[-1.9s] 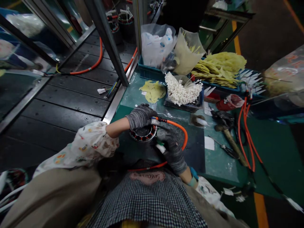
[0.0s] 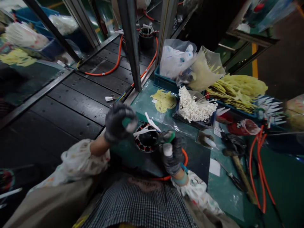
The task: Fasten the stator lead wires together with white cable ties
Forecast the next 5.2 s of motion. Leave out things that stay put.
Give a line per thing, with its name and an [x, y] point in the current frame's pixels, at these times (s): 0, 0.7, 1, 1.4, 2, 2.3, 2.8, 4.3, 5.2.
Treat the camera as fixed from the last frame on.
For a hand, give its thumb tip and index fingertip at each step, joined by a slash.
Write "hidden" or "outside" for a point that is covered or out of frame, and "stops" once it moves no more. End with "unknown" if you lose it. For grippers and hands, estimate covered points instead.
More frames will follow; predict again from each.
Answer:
stator with white leads and orange cable: [147, 137] [147, 138] [147, 138] [146, 138] [146, 138] [148, 137] [149, 139] [143, 149] [153, 153]
curved green circuit board: [171, 137] hidden hidden hidden [158, 141] [174, 135] hidden hidden [151, 162]
curved yellow insulation piece: hidden hidden hidden [157, 98] [157, 96] [149, 104] [154, 148] hidden hidden
left hand: [139, 119]/[140, 118] [155, 111]/[154, 108] [157, 109]/[155, 107] [154, 111]/[154, 104] [155, 96]/[154, 94] [140, 111]/[145, 104] [145, 154]/[154, 147] [141, 160]/[148, 136] [148, 162]/[159, 140]
right hand: [161, 144]/[158, 140] [149, 147]/[151, 143] [149, 145]/[150, 142] [151, 146]/[151, 142] [152, 146]/[152, 142] [171, 140]/[167, 137] unknown

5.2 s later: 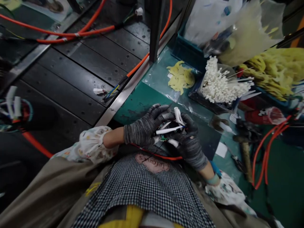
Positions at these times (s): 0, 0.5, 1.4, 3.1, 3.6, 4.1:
stator with white leads and orange cable: [166, 130] [169, 128] [176, 122] [168, 113] stops
curved green circuit board: [163, 137] [160, 135] [165, 127] [171, 120] hidden hidden
left hand: [159, 138]/[177, 116] [169, 141]/[169, 114] [174, 130]/[182, 108] [167, 127]/[167, 122] [167, 127]/[168, 123] [169, 126]/[170, 121]

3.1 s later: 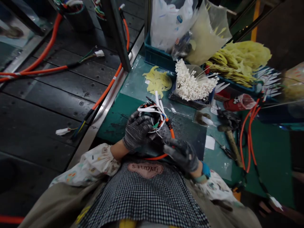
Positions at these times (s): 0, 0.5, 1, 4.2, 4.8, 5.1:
curved green circuit board: [156, 125] hidden hidden [155, 125] [156, 123] [157, 119]
left hand: [154, 133]/[153, 128] [153, 133]/[154, 128] [155, 132]/[155, 126] [136, 123]/[138, 128] [145, 129]/[143, 126] [148, 128]/[148, 127]

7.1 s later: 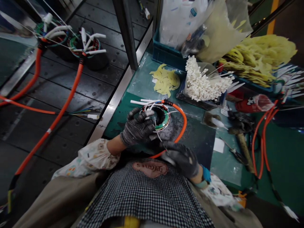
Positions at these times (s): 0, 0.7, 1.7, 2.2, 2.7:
curved green circuit board: [164, 122] [165, 114] [166, 116] [160, 122] [163, 120]
white cable tie: [161, 141] hidden hidden [154, 130] [154, 129]
left hand: [158, 133]/[154, 128] [155, 133]/[155, 127] [155, 132]/[156, 129] [135, 126]/[138, 109] [158, 111]/[156, 99]
right hand: [163, 150]/[160, 147] [157, 127]/[154, 127] [155, 132]/[149, 131] [227, 128]/[234, 128] unknown

